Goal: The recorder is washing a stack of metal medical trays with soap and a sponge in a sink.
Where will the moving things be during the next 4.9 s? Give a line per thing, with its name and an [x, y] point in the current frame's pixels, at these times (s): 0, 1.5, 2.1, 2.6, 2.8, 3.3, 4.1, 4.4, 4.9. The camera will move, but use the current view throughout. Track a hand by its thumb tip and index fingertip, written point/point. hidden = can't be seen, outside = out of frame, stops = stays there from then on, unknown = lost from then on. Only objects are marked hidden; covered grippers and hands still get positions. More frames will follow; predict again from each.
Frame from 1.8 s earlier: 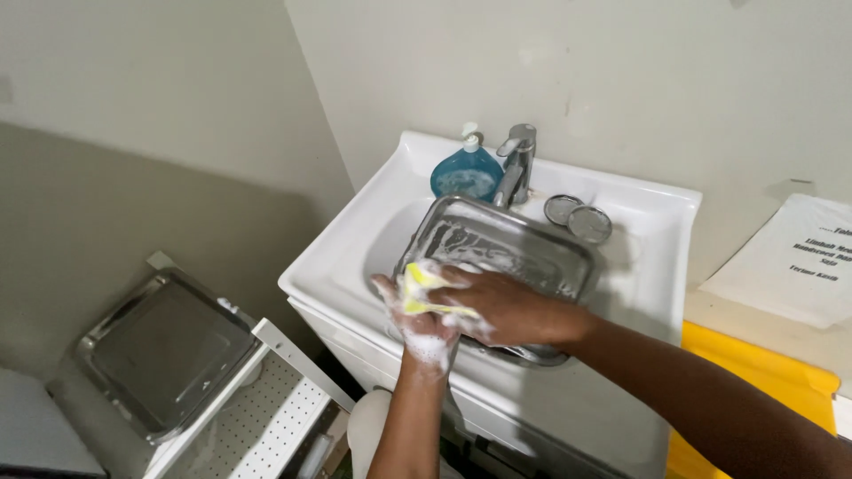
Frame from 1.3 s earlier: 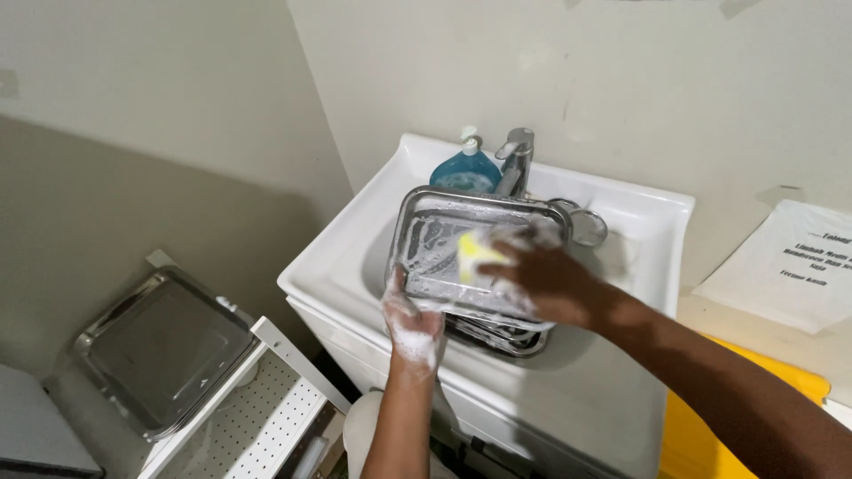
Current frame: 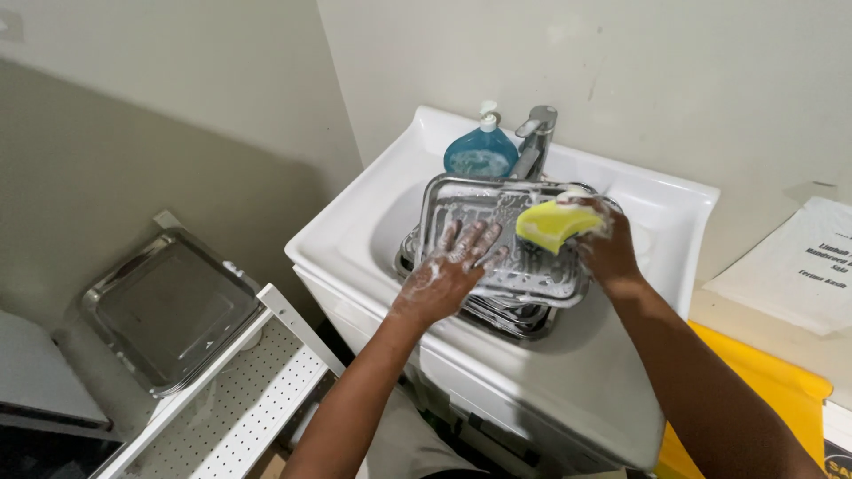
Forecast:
small steel tray: [506, 241] [481, 216] [518, 218] [509, 229] [481, 208] [482, 154] [471, 211] [482, 210] [484, 249]
yellow and green sponge: [555, 224] [544, 198] [421, 216] [474, 160] [525, 154] [505, 197] [457, 250] [457, 226] [474, 152]
left hand: [467, 273]/[507, 247] [453, 257]/[481, 230] [472, 272]/[490, 258] [472, 261]/[497, 234] [459, 248]/[482, 218] [493, 257]/[470, 233] [388, 242]/[436, 213] [409, 246]/[457, 216] [486, 290]/[458, 249]
right hand: [564, 238]/[565, 213] [543, 238]/[531, 199] [443, 236]/[414, 214] [487, 198]/[463, 178] [533, 191]/[510, 170] [519, 239]/[540, 179] [466, 298]/[449, 267] [465, 274]/[447, 244] [474, 200]/[457, 160]

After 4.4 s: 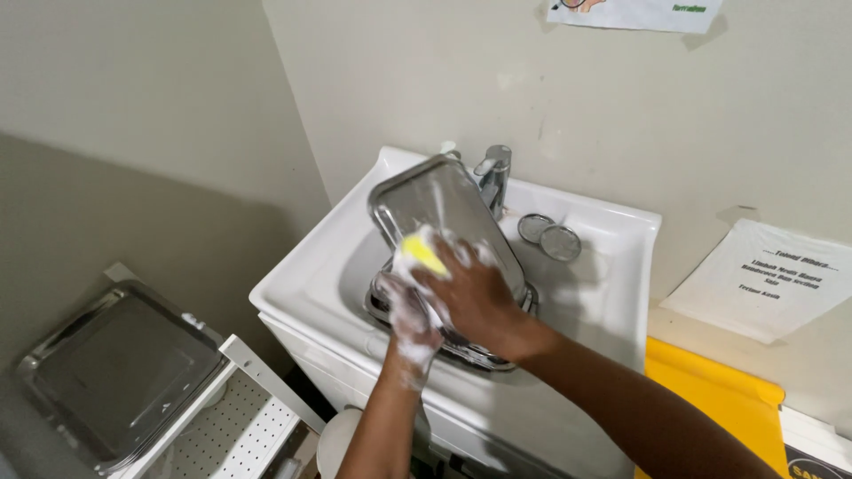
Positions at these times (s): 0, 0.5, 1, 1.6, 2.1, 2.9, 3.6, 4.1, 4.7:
small steel tray: [446, 236] [451, 273] [419, 236] [422, 277] [441, 265] [415, 262] [396, 261] [493, 244] [440, 282]
yellow and green sponge: [422, 253] [434, 182] [479, 201] [517, 301] [452, 297] [418, 309] [460, 256] [558, 185] [522, 236]
left hand: [376, 275]/[423, 243] [455, 314]/[426, 275] [414, 305]/[404, 273] [414, 311]/[406, 293] [399, 291]/[429, 281] [356, 303]/[399, 274] [382, 300]/[394, 282] [450, 315]/[453, 282] [431, 313]/[443, 298]
right hand: [433, 299]/[414, 271] [436, 227]/[418, 190] [491, 216]/[492, 207] [517, 325]/[522, 302] [467, 357]/[445, 317] [437, 357]/[407, 325] [450, 300]/[447, 265] [543, 203]/[551, 185] [510, 256]/[518, 222]

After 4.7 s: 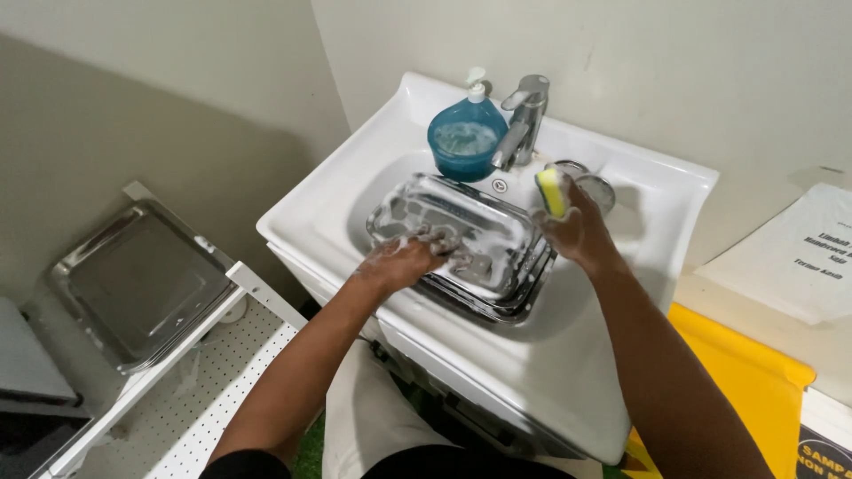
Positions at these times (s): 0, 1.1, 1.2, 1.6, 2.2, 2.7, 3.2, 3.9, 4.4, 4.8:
large steel tray: [137, 285] [137, 285] [137, 285] [137, 285] [137, 285] [137, 285] [147, 292] [145, 291] [156, 199] [348, 161]
yellow and green sponge: [551, 192] [519, 219] [518, 218] [519, 214] [465, 231] [473, 247] stops
left hand: [443, 265]/[457, 251] [418, 275]/[445, 237] [422, 272]/[446, 229] [433, 250]/[452, 220] [315, 262]/[305, 231] [138, 323]/[130, 312] [136, 344]/[109, 342] [104, 317]/[103, 329] [146, 228]/[134, 246] [319, 196]/[333, 189]
right hand: [534, 212]/[548, 175] [517, 238]/[519, 211] [512, 239]/[513, 218] [521, 232]/[512, 209] [479, 234]/[463, 210] [212, 252]/[207, 248] [221, 250]/[235, 245] [230, 250]/[240, 247] [270, 175]/[274, 181] [477, 168]/[469, 147]

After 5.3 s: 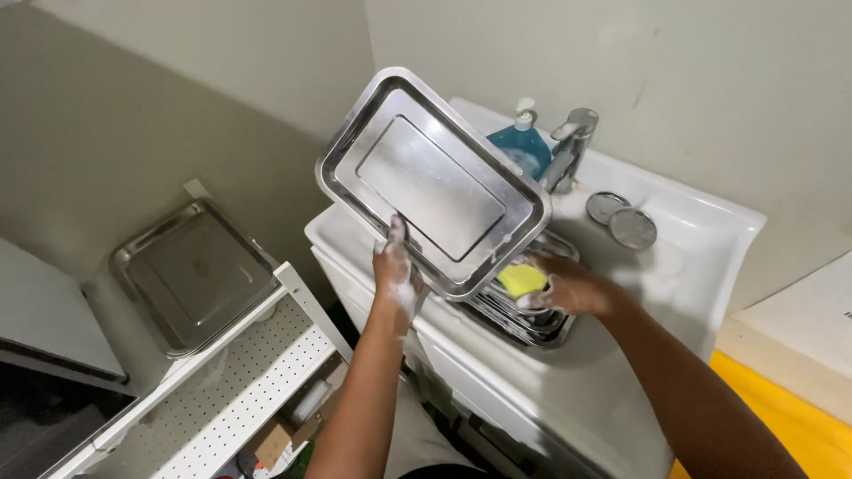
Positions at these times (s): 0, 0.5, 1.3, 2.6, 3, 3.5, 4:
large steel tray: [431, 184] [433, 184] [406, 215] [465, 256] [458, 259] [472, 250] [444, 230]
yellow and green sponge: [522, 279] [561, 238] [553, 170] [548, 217] [517, 240] [450, 191] [448, 259]
left hand: [394, 213]/[405, 219] [396, 219]/[413, 220] [384, 231]/[394, 227] [447, 267]/[449, 269] [448, 277]/[445, 278] [434, 261]/[442, 267] [389, 240]/[419, 243]
right hand: [517, 306]/[511, 256] [554, 253]/[565, 212] [577, 154]/[543, 159] [556, 243]/[562, 241] [527, 278]/[520, 240] [455, 222]/[456, 182] [473, 311]/[453, 277]

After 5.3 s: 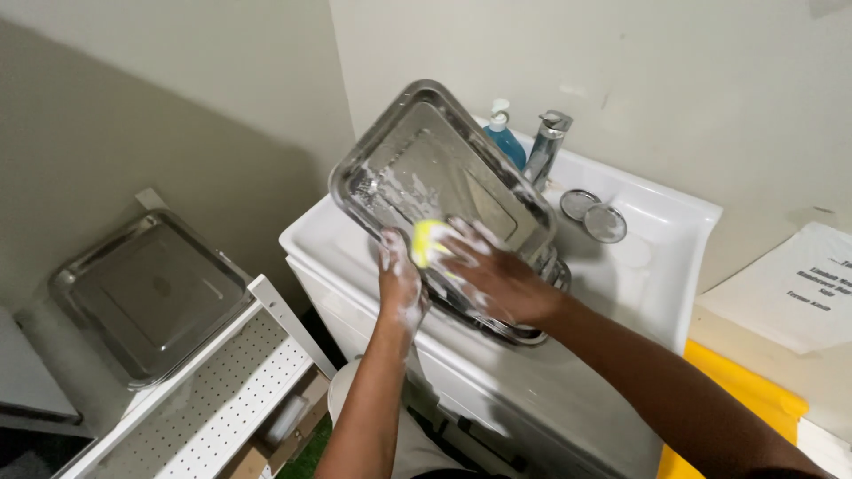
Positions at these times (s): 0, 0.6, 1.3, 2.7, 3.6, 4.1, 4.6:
large steel tray: [442, 190] [453, 213] [433, 214] [479, 229] [442, 219] [460, 221] [471, 225]
yellow and green sponge: [430, 243] [462, 134] [490, 275] [402, 170] [536, 252] [471, 294] [460, 147]
left hand: [385, 235]/[389, 232] [419, 241]/[415, 234] [395, 240]/[376, 225] [440, 279]/[409, 238] [428, 267]/[386, 219] [424, 245]/[395, 226] [428, 243]/[401, 229]
right hand: [465, 289]/[437, 256] [475, 193]/[454, 147] [513, 314]/[486, 281] [440, 217]/[393, 190] [545, 290]/[529, 256] [490, 342]/[465, 306] [464, 201]/[458, 161]

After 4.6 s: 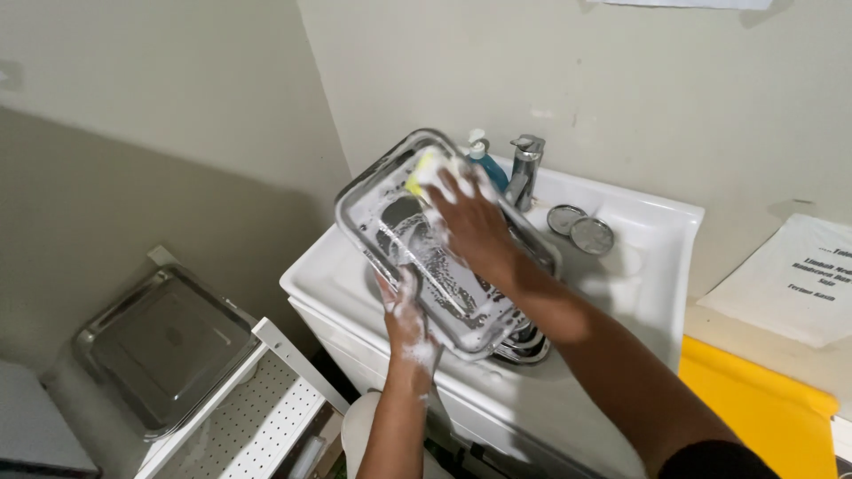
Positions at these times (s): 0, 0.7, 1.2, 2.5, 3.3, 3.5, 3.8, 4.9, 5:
large steel tray: [446, 245] [465, 242] [451, 217] [459, 226] [483, 233] [449, 216] [452, 229] [432, 244] [426, 261]
yellow and green sponge: [427, 173] [558, 218] [408, 280] [530, 108] [534, 151] [529, 198] [555, 221] [463, 283] [495, 269]
left hand: [405, 267]/[381, 256] [436, 265]/[432, 259] [416, 268]/[451, 253] [458, 255]/[470, 227] [443, 262]/[431, 229] [421, 259]/[403, 233] [409, 255]/[413, 246] [344, 275]/[376, 247] [339, 277]/[368, 256]
right hand: [439, 223]/[428, 185] [533, 251]/[538, 214] [433, 322]/[415, 295] [517, 103]/[527, 82] [519, 167]/[524, 133] [519, 195]/[534, 170] [536, 228]/[559, 207] [470, 324]/[450, 289] [494, 301]/[482, 272]

